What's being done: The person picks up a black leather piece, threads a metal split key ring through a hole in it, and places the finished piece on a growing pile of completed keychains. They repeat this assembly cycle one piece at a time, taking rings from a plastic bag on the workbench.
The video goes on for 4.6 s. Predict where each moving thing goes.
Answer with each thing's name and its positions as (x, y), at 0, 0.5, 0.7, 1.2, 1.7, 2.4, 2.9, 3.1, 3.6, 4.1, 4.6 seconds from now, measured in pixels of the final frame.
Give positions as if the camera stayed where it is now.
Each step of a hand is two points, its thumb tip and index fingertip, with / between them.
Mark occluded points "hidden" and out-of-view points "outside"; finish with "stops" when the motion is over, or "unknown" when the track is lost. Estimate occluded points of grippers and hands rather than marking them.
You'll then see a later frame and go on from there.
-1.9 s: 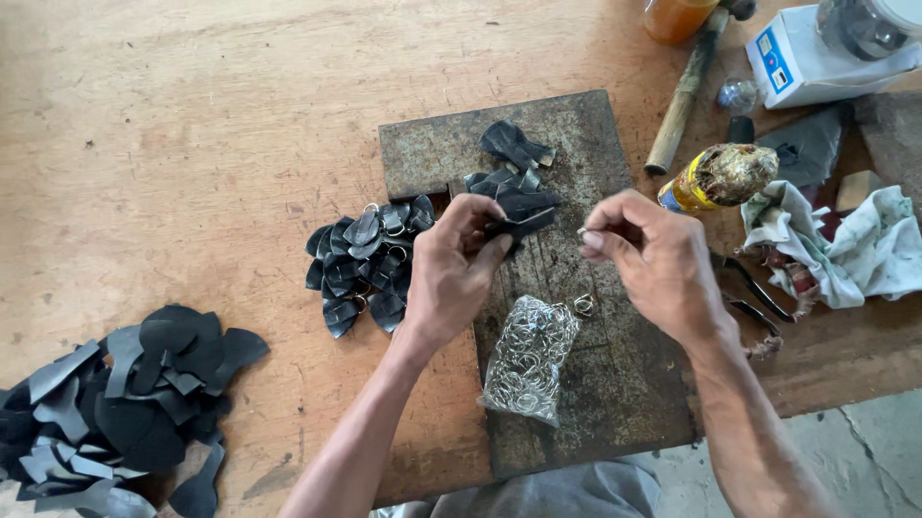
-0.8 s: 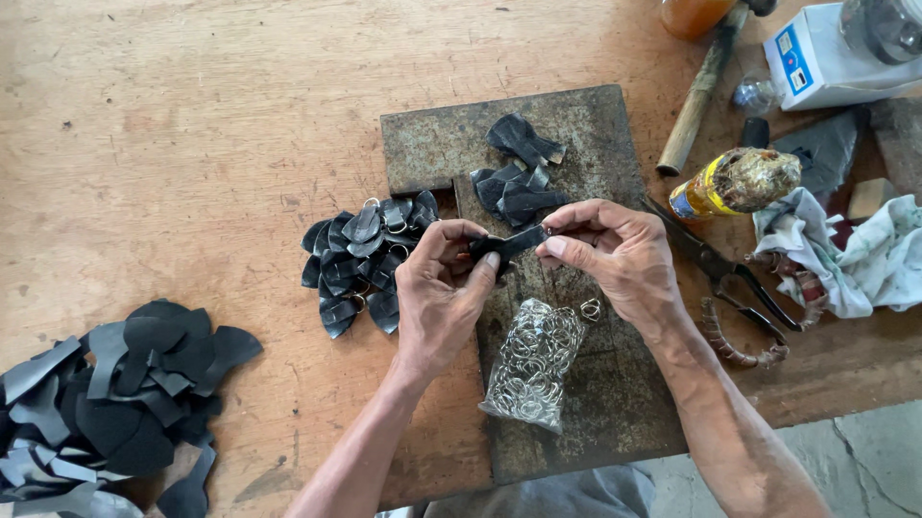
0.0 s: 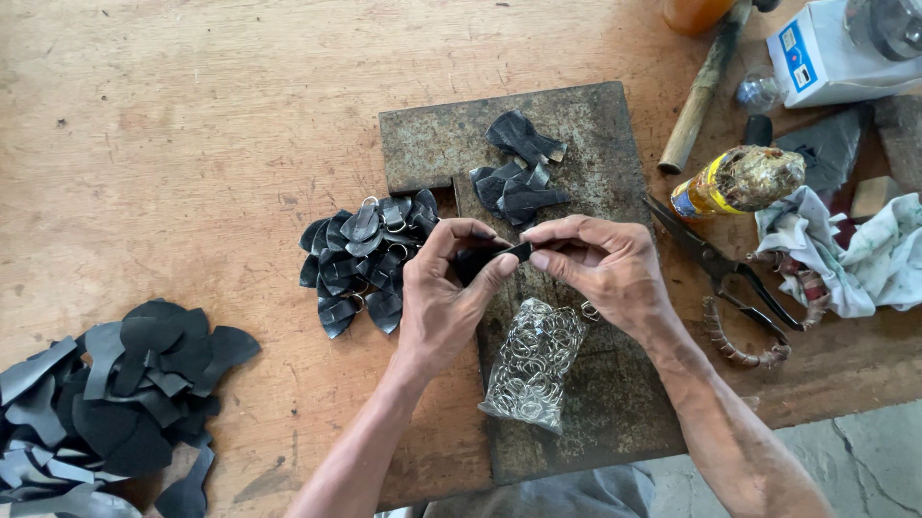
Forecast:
black leather piece: (487, 259) (486, 267) (488, 266) (485, 258) (499, 272) (509, 286) (513, 284) (513, 281) (504, 263) (503, 265) (512, 267)
metal key ring: (527, 249) (522, 260) (523, 259) (521, 249) (532, 265) (538, 276) (521, 275) (520, 274) (522, 259) stops
left hand: (509, 262)/(496, 240) (509, 265)/(509, 254) (511, 263)/(511, 253) (508, 258)/(504, 244) (532, 296)/(510, 240) (536, 300)/(537, 258) (521, 296)/(521, 264) (520, 294)/(518, 259) (521, 280)/(521, 243) (522, 276)/(519, 251) (525, 274)/(507, 250)
right hand: (537, 262)/(533, 237) (530, 277)/(525, 251) (528, 276)/(525, 250) (544, 252)/(537, 230) (540, 265)/(545, 226) (543, 276)/(544, 245) (555, 269)/(555, 235) (556, 266)/(555, 234) (553, 252)/(537, 243) (556, 262)/(544, 250) (548, 275)/(535, 248)

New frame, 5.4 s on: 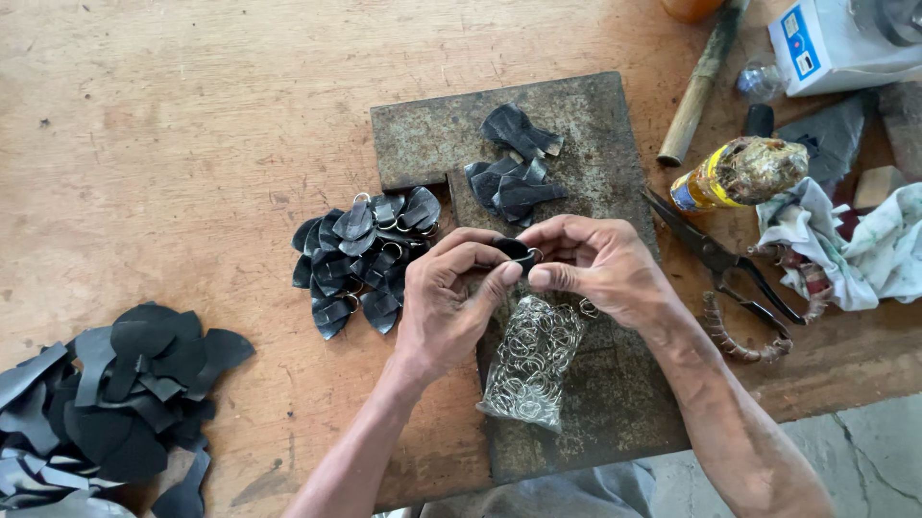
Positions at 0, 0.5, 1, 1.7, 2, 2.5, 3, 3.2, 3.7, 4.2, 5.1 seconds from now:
black leather piece: (511, 253) (523, 249) (525, 247) (526, 249) (526, 249) (528, 247) (526, 252) (523, 255) (510, 260) (519, 265) (513, 281)
metal key ring: (533, 256) (549, 245) hidden hidden hidden hidden hidden hidden (530, 250) (541, 254) hidden
left hand: (518, 269)/(516, 263) (506, 264)/(496, 234) (509, 265)/(493, 231) (515, 269)/(490, 233) (515, 270)/(493, 233) (491, 237)/(508, 230) (527, 263)/(521, 250) (526, 264)/(519, 257) (510, 266)/(496, 257) (515, 271)/(507, 265) (515, 282)/(520, 277)
right hand: (538, 277)/(524, 241) (548, 254)/(543, 237) (551, 246)/(544, 232) (550, 249)/(543, 234) (550, 249)/(544, 234) (554, 247)/(549, 232) (549, 256)/(543, 243) (544, 261)/(536, 246) (532, 255)/(535, 255) (548, 253)/(547, 262) (535, 278)/(530, 271)

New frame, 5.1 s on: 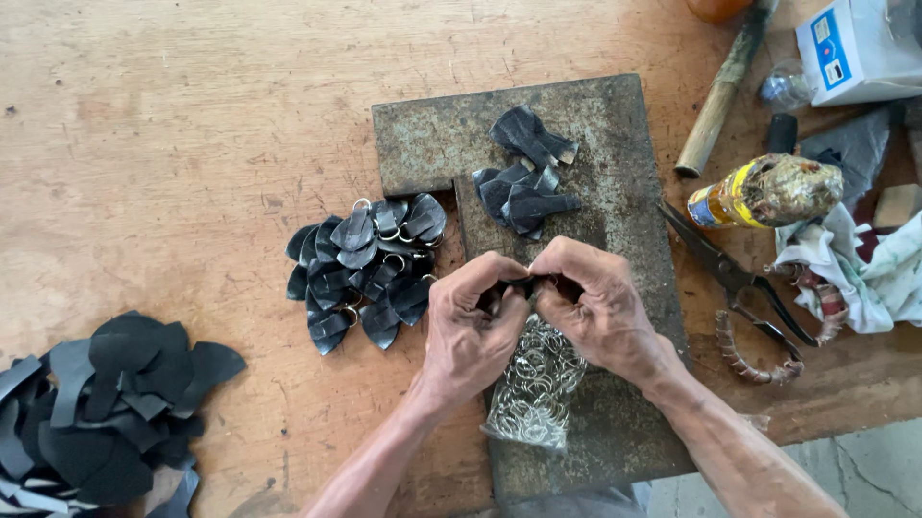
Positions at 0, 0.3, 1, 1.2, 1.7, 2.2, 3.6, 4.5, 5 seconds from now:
black leather piece: (516, 288) (518, 289) (517, 277) (520, 295) (522, 293) (422, 287) hidden hidden hidden
black leather piece: (542, 209) (542, 209) (542, 209) (542, 209) (542, 209) (542, 209) (519, 264) (515, 266) (522, 269)
metal key ring: hidden hidden hidden hidden hidden hidden (586, 251) (554, 254) (540, 262)
left hand: (518, 289)/(524, 285) (518, 287)/(516, 284) (507, 287)/(512, 270) (511, 301)/(515, 290) (507, 301)/(521, 282) (427, 287)/(427, 269) (512, 268)/(513, 232) (513, 275)/(513, 241) (521, 281)/(524, 242)
right hand: (538, 285)/(534, 279) (534, 281)/(532, 276) (532, 289)/(528, 270) (532, 294)/(527, 283) (535, 289)/(531, 274) (616, 283)/(606, 264) (596, 248)/(587, 233) (562, 268)/(556, 239) (542, 281)/(540, 250)

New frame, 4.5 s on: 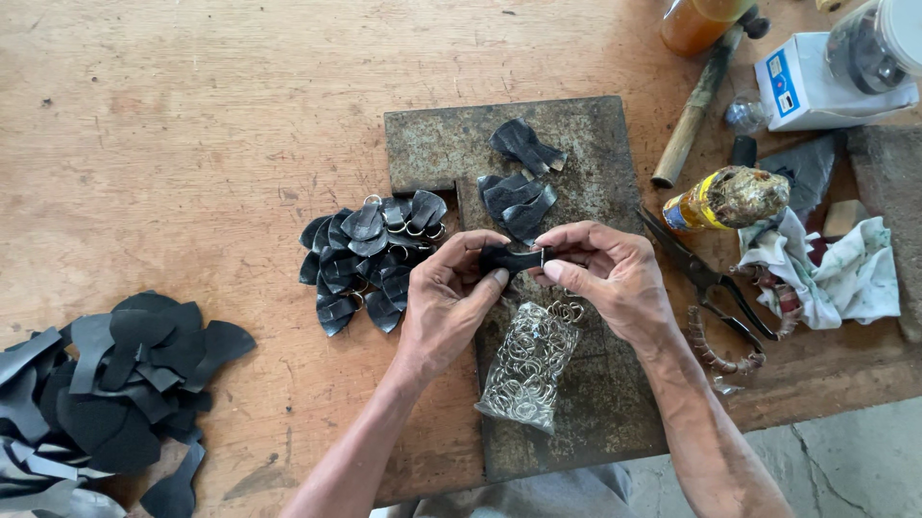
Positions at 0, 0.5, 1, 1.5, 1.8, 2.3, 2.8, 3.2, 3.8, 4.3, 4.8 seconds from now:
metal key ring: (543, 258) (530, 265) (516, 255) (521, 268) (526, 257) (528, 262) (539, 255) (542, 253) stops
left hand: (505, 275)/(506, 243) (512, 281)/(516, 244) (500, 268)/(503, 253) (520, 285)/(511, 266) (509, 268)/(504, 269) (516, 278)/(511, 270) (477, 250)/(483, 250) (484, 253)/(502, 238) (489, 255)/(508, 245) (490, 254)/(511, 248) (493, 255)/(512, 251)
right hand: (551, 270)/(545, 244) (531, 282)/(530, 254) (566, 251)/(550, 238) (530, 267)/(526, 258) (534, 257)/(536, 262) (533, 274)/(521, 249) (535, 265)/(528, 250) (539, 260)/(531, 247) (539, 261)/(533, 247) stops

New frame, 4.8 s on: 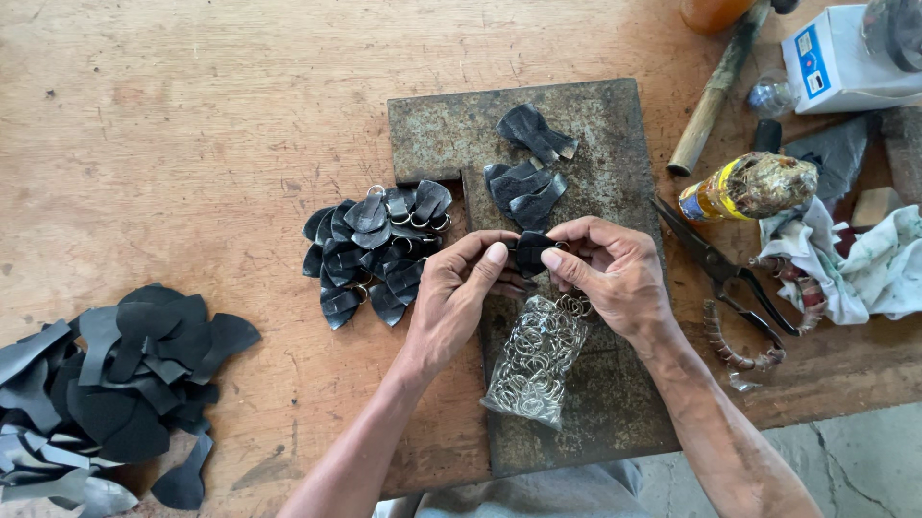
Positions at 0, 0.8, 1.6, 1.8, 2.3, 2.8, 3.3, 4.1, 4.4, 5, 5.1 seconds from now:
black leather piece: (532, 252) (517, 257) (515, 271) (514, 289) (517, 257) (510, 266) (504, 278) (434, 262) (407, 256) stops
metal key ring: (559, 246) (536, 248) (539, 272) (540, 279) hidden hidden hidden hidden (429, 241) stops
black leather piece: (537, 200) (537, 200) (537, 200) (537, 200) (537, 200) (537, 200) (537, 200) (537, 200) (536, 194) (530, 233) (533, 244)
metal key ring: hidden hidden hidden hidden hidden hidden hidden hidden (560, 238) (577, 226) (572, 228)
left hand: (501, 247)/(521, 242) (516, 265)/(507, 251) (510, 284)/(515, 256) (511, 297)/(520, 283) (501, 272)/(509, 251) (503, 277)/(506, 257) (501, 279)/(504, 279) (442, 231)/(430, 199) (523, 220)/(513, 186) (505, 238)/(511, 215) (510, 246)/(512, 220)
right hand: (548, 257)/(548, 241) (532, 264)/(538, 249) (532, 289)/(524, 265) (529, 292)/(527, 283) (533, 265)/(534, 246) (527, 280)/(524, 256) (521, 280)/(521, 262) (573, 287)/(577, 272) (562, 239)/(565, 231) (583, 225)/(580, 212) (585, 234)/(574, 215)

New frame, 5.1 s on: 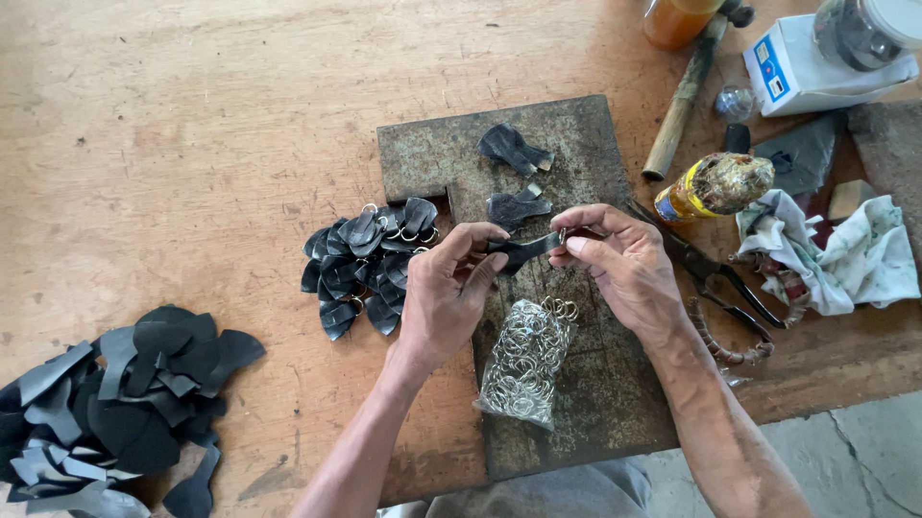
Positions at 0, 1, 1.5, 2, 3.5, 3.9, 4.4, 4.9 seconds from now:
black leather piece: (520, 252) (503, 262) (497, 269) (503, 267) (514, 276) stops
metal key ring: (562, 237) (542, 261) (537, 263) (543, 263) (542, 274) (546, 267) (534, 266) (528, 270)
left hand: (502, 257)/(502, 233) (507, 270)/(510, 245) (514, 270)/(505, 266) (522, 272)/(511, 255) (514, 289)/(515, 253) (519, 295)/(520, 258) (511, 284)/(513, 261) (501, 292)/(509, 265)
right hand: (574, 243)/(563, 225) (545, 281)/(540, 250) (539, 283)/(536, 253) (545, 276)/(540, 253) (553, 269)/(548, 258) (555, 261)/(549, 254) (545, 273)/(537, 252) (531, 285)/(523, 257)

